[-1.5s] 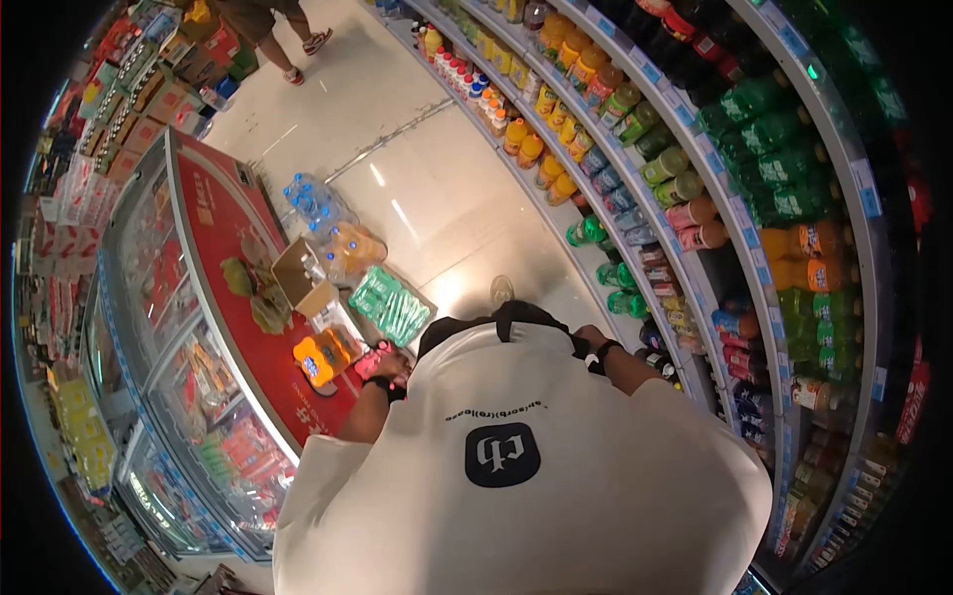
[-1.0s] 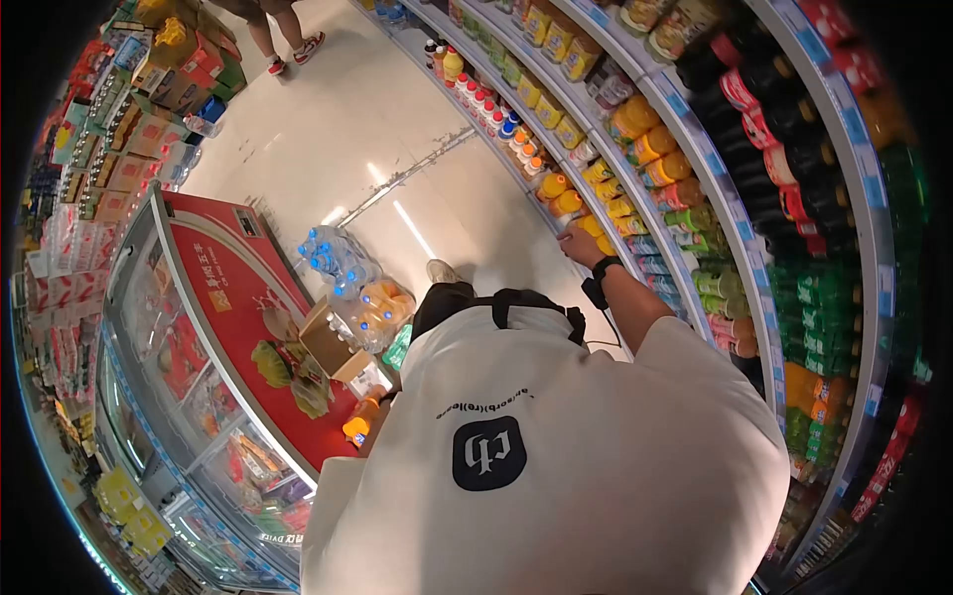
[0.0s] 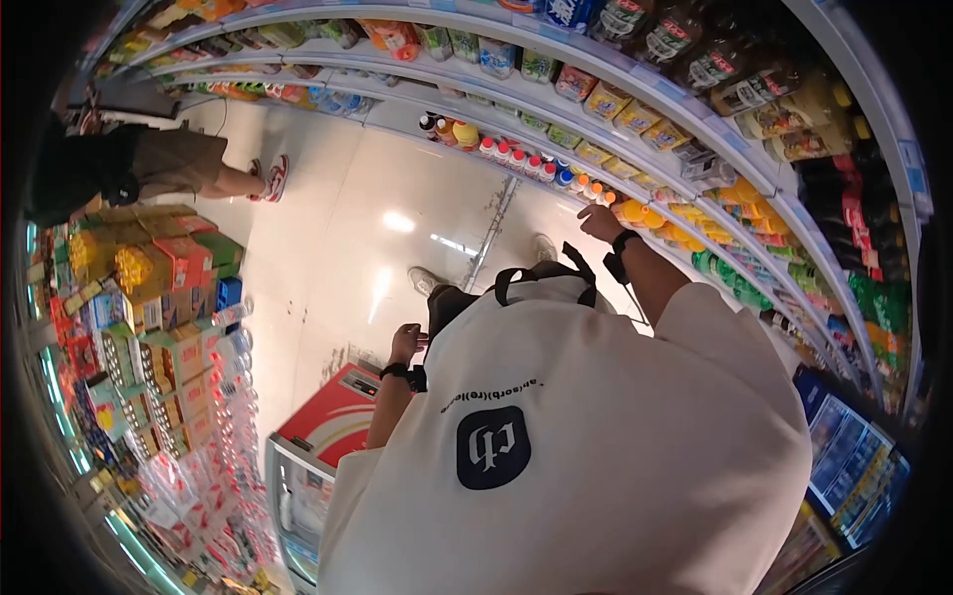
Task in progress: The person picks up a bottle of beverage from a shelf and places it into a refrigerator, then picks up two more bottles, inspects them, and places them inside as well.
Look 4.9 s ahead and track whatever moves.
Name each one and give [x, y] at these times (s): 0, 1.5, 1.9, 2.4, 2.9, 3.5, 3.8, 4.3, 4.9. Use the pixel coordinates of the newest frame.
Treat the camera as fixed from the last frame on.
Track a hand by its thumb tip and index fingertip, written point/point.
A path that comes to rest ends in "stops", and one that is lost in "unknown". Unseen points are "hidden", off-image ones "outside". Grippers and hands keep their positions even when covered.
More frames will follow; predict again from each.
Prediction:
left hand: [418, 325]/[420, 325] [300, 243]/[297, 248] [227, 96]/[229, 92] [139, 27]/[144, 18] unknown
right hand: [582, 227]/[579, 220] [444, 197]/[450, 195] [298, 36]/[308, 22] outside unknown

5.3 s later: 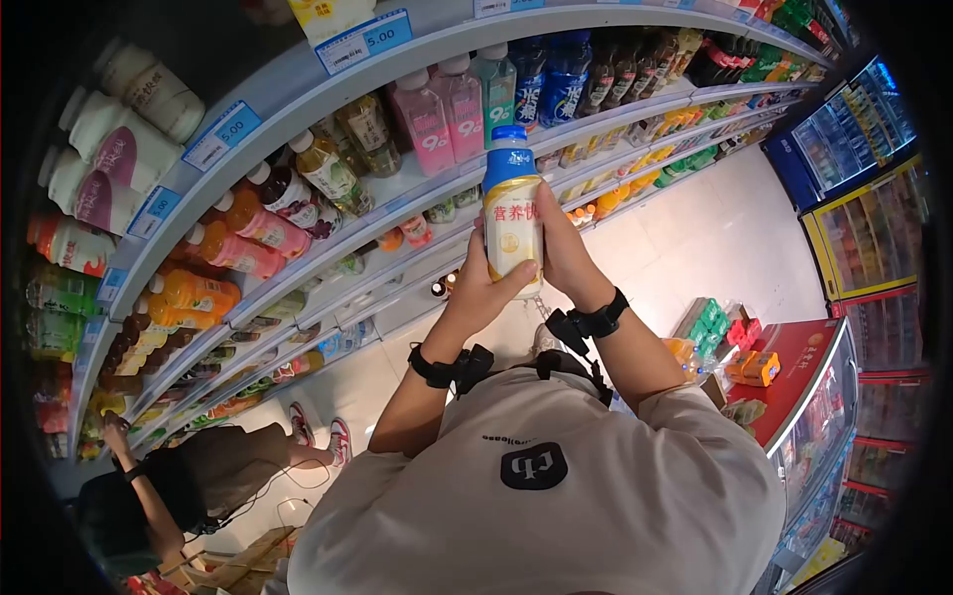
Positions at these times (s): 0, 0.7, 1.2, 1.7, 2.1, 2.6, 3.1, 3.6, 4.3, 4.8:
white drink bottle with blue cap: [512, 213] [536, 216] [532, 205] [528, 212] [549, 211] [652, 235] [755, 239] [802, 191] [844, 201] [862, 216]
left hand: [532, 263]/[500, 218] [553, 277]/[568, 245] [540, 263]/[560, 235] [540, 263]/[556, 242] [562, 273]/[553, 236] [652, 274]/[654, 261] [758, 263]/[752, 244] [805, 198]/[801, 193] [834, 187]/[833, 197] [862, 210]/[860, 215]
right hand: [538, 183]/[508, 181] [572, 194]/[524, 181] [567, 181]/[533, 155] [549, 209]/[526, 169] [545, 214]/[558, 162] [665, 234]/[679, 197] [768, 232]/[770, 221] [818, 188]/[809, 180] [856, 204]/[850, 198] [871, 218]/[865, 211]

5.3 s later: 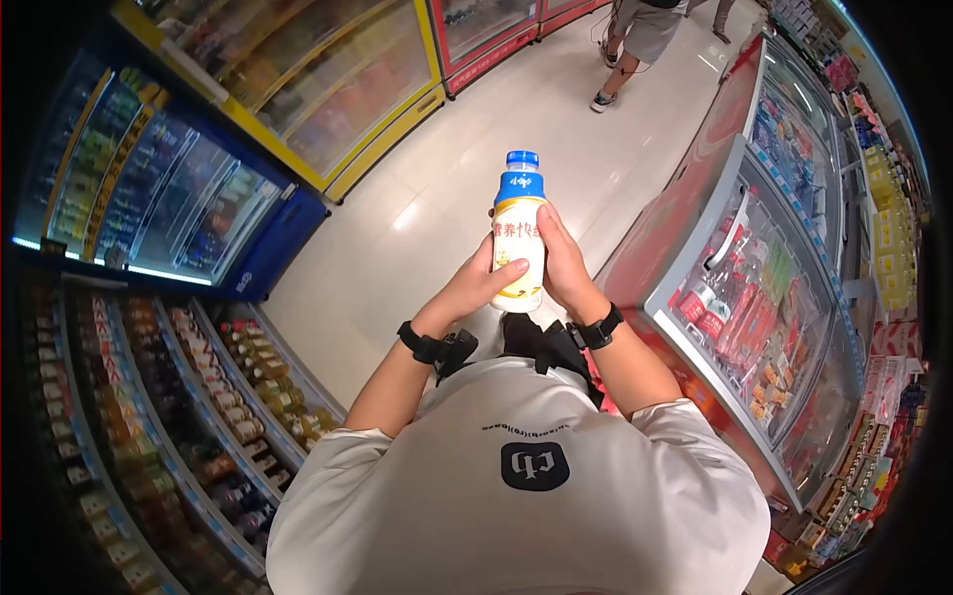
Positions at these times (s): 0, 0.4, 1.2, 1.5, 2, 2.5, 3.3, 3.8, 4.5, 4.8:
white drink bottle with blue cap: [518, 232] [567, 56] outside outside outside outside outside outside outside outside
red-framed glass refrigerator door: [573, 12] [573, 12] [573, 12] [573, 12] [573, 12] [573, 12] outside outside outside outside
left hand: [524, 261]/[521, 231] [574, 69]/[566, 68] outside outside outside outside outside outside outside outside
right hand: [541, 207]/[516, 197] [582, 36]/[563, 38] outside outside outside outside outside outside outside outside

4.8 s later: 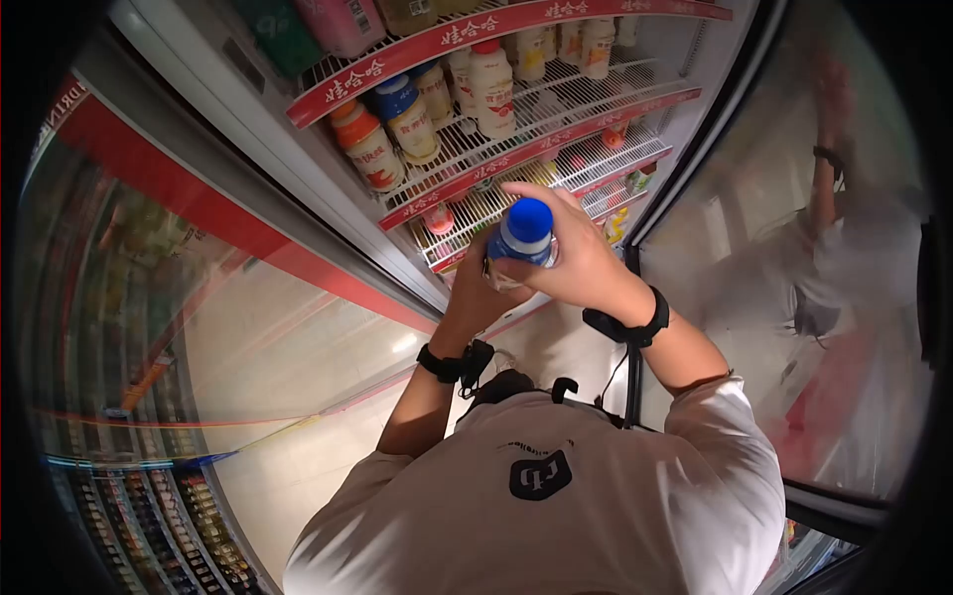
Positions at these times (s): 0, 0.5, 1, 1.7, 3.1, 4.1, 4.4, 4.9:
white drink bottle with blue cap: [523, 242] [456, 123] [454, 101] [450, 109] [447, 107] [452, 101] stops
left hand: [533, 283]/[501, 224] [471, 152]/[435, 111] [472, 133]/[429, 110] [467, 137]/[450, 143] [474, 125]/[458, 143] [501, 125]/[486, 131] [512, 111]/[493, 121] [506, 108]/[491, 122]
right hand: [510, 262]/[516, 185] [446, 143]/[441, 88] [468, 113]/[465, 58] [491, 146]/[491, 138] [595, 222]/[592, 217] [611, 241]/[605, 237] [609, 236]/[602, 232] [605, 237]/[596, 232]

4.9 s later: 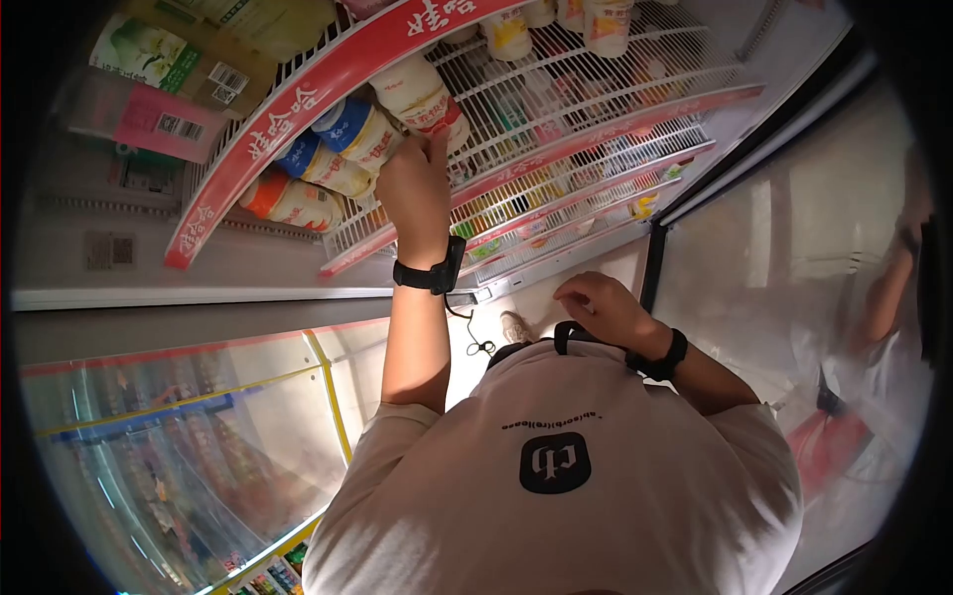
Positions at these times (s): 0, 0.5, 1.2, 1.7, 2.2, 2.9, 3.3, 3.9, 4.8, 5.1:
left hand: [444, 133]/[429, 149] [410, 172]/[396, 184] [403, 168]/[378, 180] [356, 178]/[329, 194] [353, 174]/[333, 192] [477, 308]/[474, 308] [483, 438]/[479, 446] [478, 472]/[481, 469] [473, 536]/[479, 532] [433, 560]/[435, 555]
right hand: [571, 303]/[563, 295] [572, 300]/[565, 293] [568, 304]/[563, 297] [566, 304]/[561, 297] [608, 296]/[607, 293] [622, 339]/[624, 339] [632, 340]/[633, 342] [534, 370]/[536, 361] [384, 451]/[387, 446] [336, 487]/[338, 483]

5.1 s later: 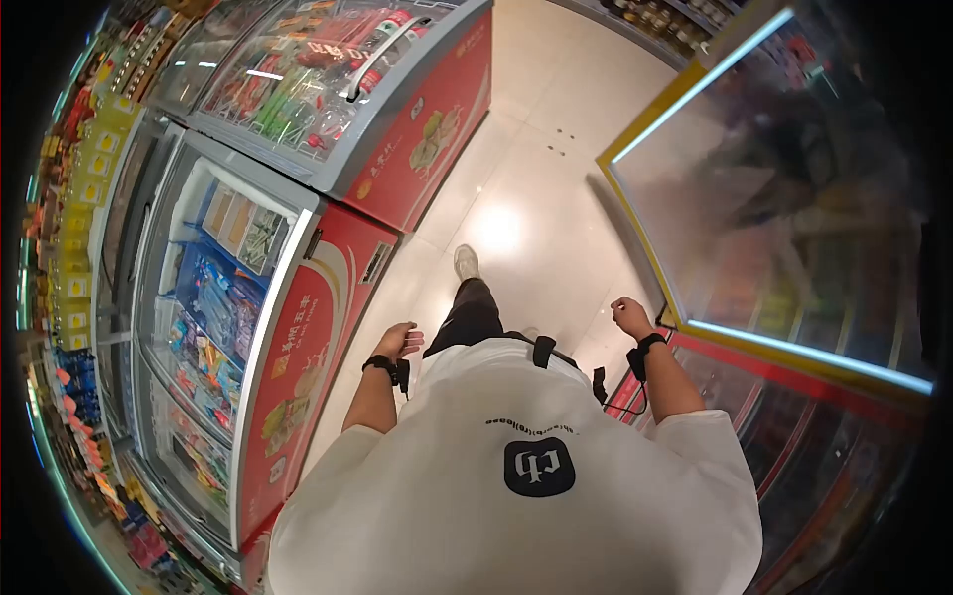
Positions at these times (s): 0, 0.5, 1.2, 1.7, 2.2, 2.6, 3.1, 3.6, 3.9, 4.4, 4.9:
left hand: [411, 323]/[416, 326] [406, 189]/[406, 199] outside outside outside outside outside outside outside unknown
right hand: [613, 307]/[613, 309] [567, 144]/[567, 147] [614, 53]/[613, 57] outside outside outside outside outside outside unknown

